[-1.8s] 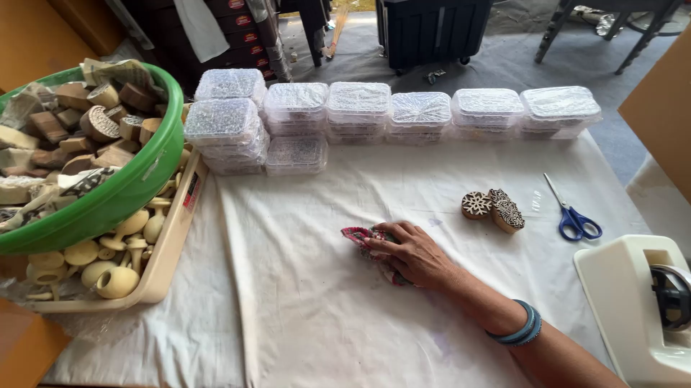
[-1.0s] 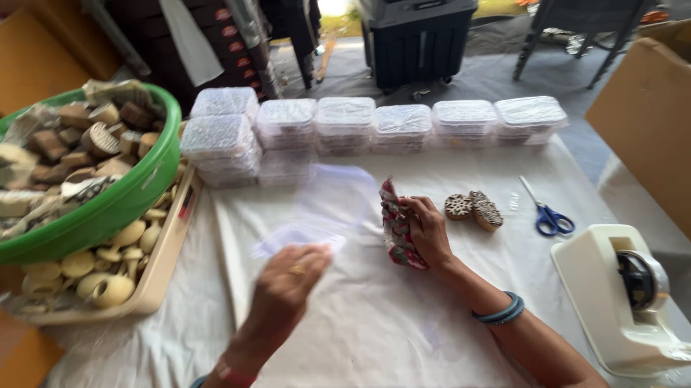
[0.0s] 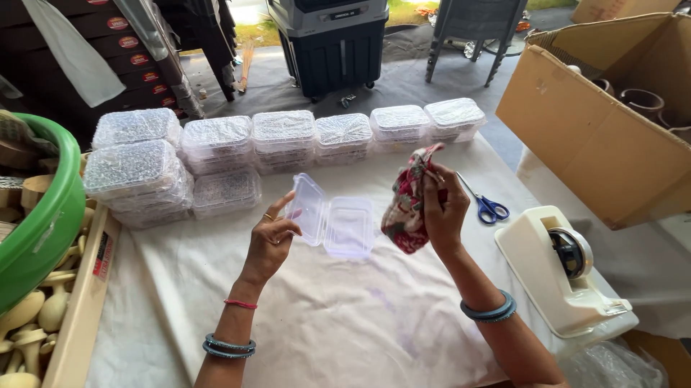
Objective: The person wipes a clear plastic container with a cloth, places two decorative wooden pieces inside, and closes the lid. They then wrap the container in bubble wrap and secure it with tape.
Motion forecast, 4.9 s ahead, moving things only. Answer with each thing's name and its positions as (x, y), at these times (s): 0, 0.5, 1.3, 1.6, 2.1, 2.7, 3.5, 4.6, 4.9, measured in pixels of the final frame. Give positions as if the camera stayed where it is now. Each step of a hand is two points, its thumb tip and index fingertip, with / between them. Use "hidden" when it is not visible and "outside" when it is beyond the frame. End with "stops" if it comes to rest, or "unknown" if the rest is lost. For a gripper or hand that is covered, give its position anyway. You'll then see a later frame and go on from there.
red floral cloth: (408, 205) (349, 215) (355, 201) (311, 210) (324, 206) (321, 221) (324, 235) (322, 230) (336, 245)
clear plastic container with hinged lid: (329, 220) (335, 244) (346, 244) (339, 239) (354, 240) (348, 235) (336, 230) (346, 236) (338, 239)
left hand: (290, 232)/(300, 234) (307, 232)/(286, 211) (313, 215)/(330, 211) (301, 213)/(324, 209) (314, 216)/(336, 207) (305, 215)/(330, 202) (289, 213)/(317, 199) (293, 213)/(328, 203) (289, 212)/(324, 203)
right hand: (425, 180)/(424, 169) (354, 239)/(357, 215) (356, 214)/(356, 192) (316, 243)/(312, 213) (330, 234)/(325, 209) (327, 236)/(323, 212) (332, 248)/(328, 232) (319, 255)/(309, 228) (334, 250)/(323, 239)

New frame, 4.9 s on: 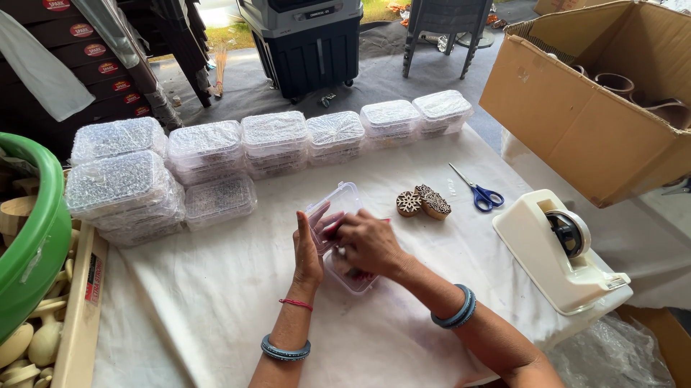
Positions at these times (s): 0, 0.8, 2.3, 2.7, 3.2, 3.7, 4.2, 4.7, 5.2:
red floral cloth: (343, 244) (327, 247) (343, 244) (340, 243) (336, 271) (345, 259) (337, 293) (348, 305) (352, 277)
clear plastic container with hinged lid: (345, 237) (334, 222) (341, 212) (334, 209) (341, 216) (353, 218) (342, 222) (332, 212) (345, 218)
left hand: (296, 213)/(326, 203) (281, 213)/(308, 199) (329, 219)/(336, 212) (318, 214)/(333, 210) (327, 212)/(327, 215) (341, 225)/(338, 211) (330, 223)/(329, 212) (318, 213)/(322, 217) (332, 217)/(329, 208)
right hand: (342, 249)/(330, 238) (338, 253)/(326, 244) (351, 236)/(356, 229) (349, 229)/(346, 207) (344, 275)/(323, 261) (346, 257)/(345, 235) (341, 276)/(330, 267) (339, 273)/(317, 260) (347, 246)/(340, 216)

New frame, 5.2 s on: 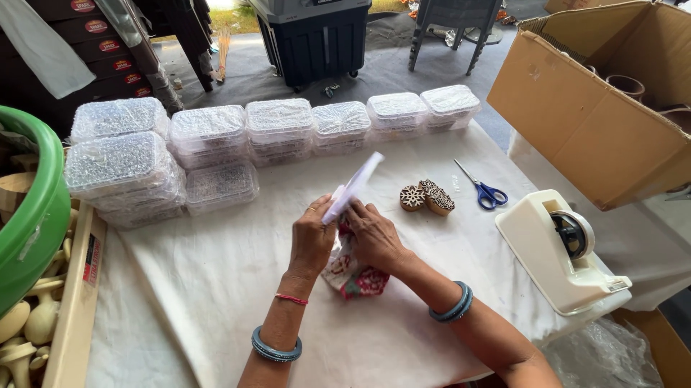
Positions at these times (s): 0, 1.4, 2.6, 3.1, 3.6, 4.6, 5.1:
red floral cloth: (352, 269) (345, 252) (373, 221) (361, 242) (366, 229) (338, 233) (340, 229)
clear plastic container with hinged lid: (348, 210) (269, 203) (320, 202) (341, 211) (305, 200) (315, 204) (336, 200)
left hand: (335, 208)/(332, 199) (254, 213)/(272, 206) (293, 202)/(320, 203) (319, 205)/(324, 185) (286, 201)/(304, 194) (314, 220)/(325, 221) (324, 227)/(342, 217)
right hand: (348, 239)/(342, 208) (347, 233)/(343, 211) (381, 186)/(380, 171) (360, 206)/(343, 206) (375, 201)/(367, 191) (336, 257)/(320, 238) (341, 249)/(337, 222)

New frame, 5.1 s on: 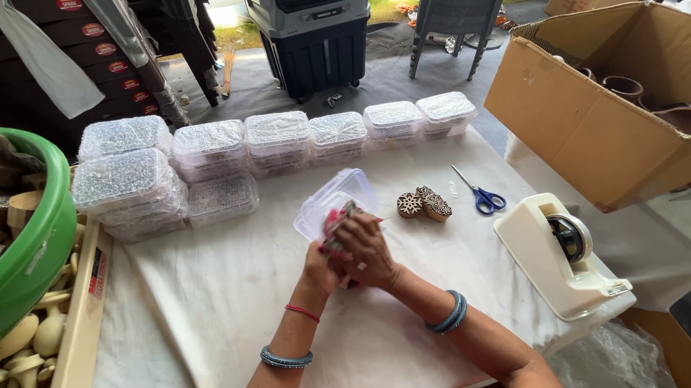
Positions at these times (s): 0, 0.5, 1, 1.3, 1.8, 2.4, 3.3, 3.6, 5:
red floral cloth: (339, 235) (333, 243) (378, 229) (369, 274) (399, 228) (341, 248) (354, 254) (352, 258) (374, 254)
clear plastic container with hinged lid: (336, 207) (336, 207) (340, 213) (319, 207) (320, 216) (326, 208) (336, 208) (328, 211) (349, 240)
left hand: (325, 234)/(342, 223) (327, 227)/(344, 225) (347, 233)/(350, 236) (325, 219)/(330, 230) (297, 210)/(303, 207) (303, 212)/(318, 212) (316, 213)/(322, 214) (300, 211)/(316, 213) (346, 220)/(355, 231)
right hand: (340, 255)/(336, 228) (333, 265)/(326, 237) (387, 191)/(383, 181) (344, 241)/(342, 230) (392, 192)/(391, 182) (326, 257)/(323, 244) (339, 239)/(342, 223) (342, 246)/(337, 225) (365, 213)/(362, 189)

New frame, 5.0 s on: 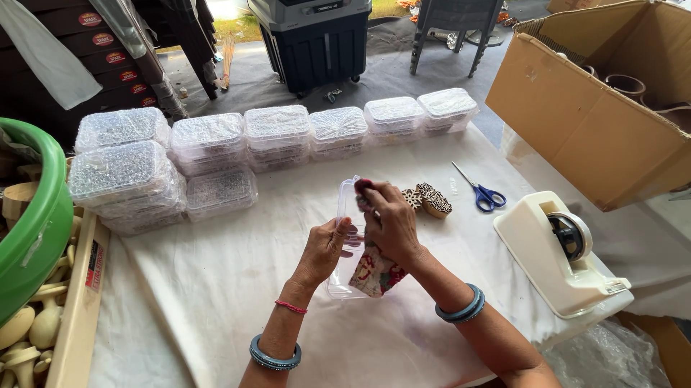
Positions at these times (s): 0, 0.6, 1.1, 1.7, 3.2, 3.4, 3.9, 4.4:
red floral cloth: (375, 253) (362, 259) (331, 231) (335, 232) (339, 236) (376, 203) (360, 239) (368, 237)
clear plastic container with hinged lid: (350, 239) (346, 238) (330, 207) (343, 210) (289, 205) (302, 204) (337, 214) (336, 214)
left hand: (348, 219)/(356, 230) (330, 213)/(334, 225) (309, 203)/(312, 209) (325, 207)/(332, 208) (262, 215)/(276, 208) (272, 211)/(288, 207) (324, 208)/(330, 197) (324, 213)/(316, 192)
right hand: (366, 212)/(363, 188) (351, 239)/(345, 230) (330, 256)/(327, 232) (339, 255)/(331, 236) (333, 250)/(334, 228) (371, 208)/(375, 192) (367, 210)/(347, 206) (374, 202)/(362, 187)

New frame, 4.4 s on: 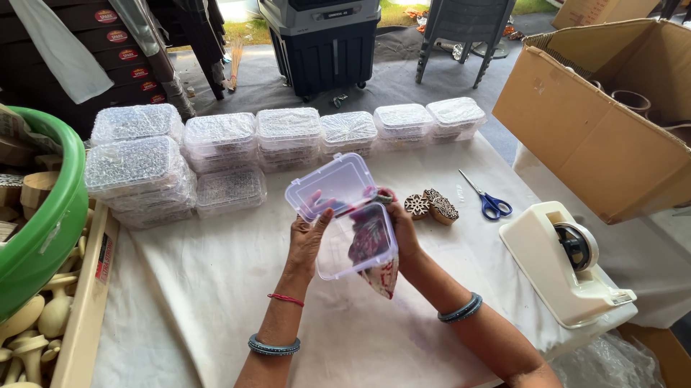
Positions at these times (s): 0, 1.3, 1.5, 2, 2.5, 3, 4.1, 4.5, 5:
red floral cloth: (374, 239) (370, 210) (367, 214) (337, 237) (384, 203) (365, 212) (394, 216) (364, 238) (361, 221)
clear plastic container with hinged lid: (342, 216) (322, 212) (321, 211) (331, 205) (353, 213) (355, 209) (365, 253) (357, 263) (356, 250)
left hand: (331, 213)/(323, 193) (323, 227)/(327, 231) (324, 227)/(324, 231) (328, 228)/(340, 227) (361, 233)/(376, 237) (353, 234)/(367, 234) (335, 243)/(344, 217) (334, 240)/(334, 220) (336, 231)/(332, 223)
right hand: (381, 204)/(369, 190) (357, 232)/(358, 215) (358, 244)/(353, 231) (342, 273)/(328, 257) (374, 221)/(376, 200) (355, 241)/(353, 215) (396, 188)/(391, 178) (334, 248)/(332, 226) (352, 226)/(346, 209)

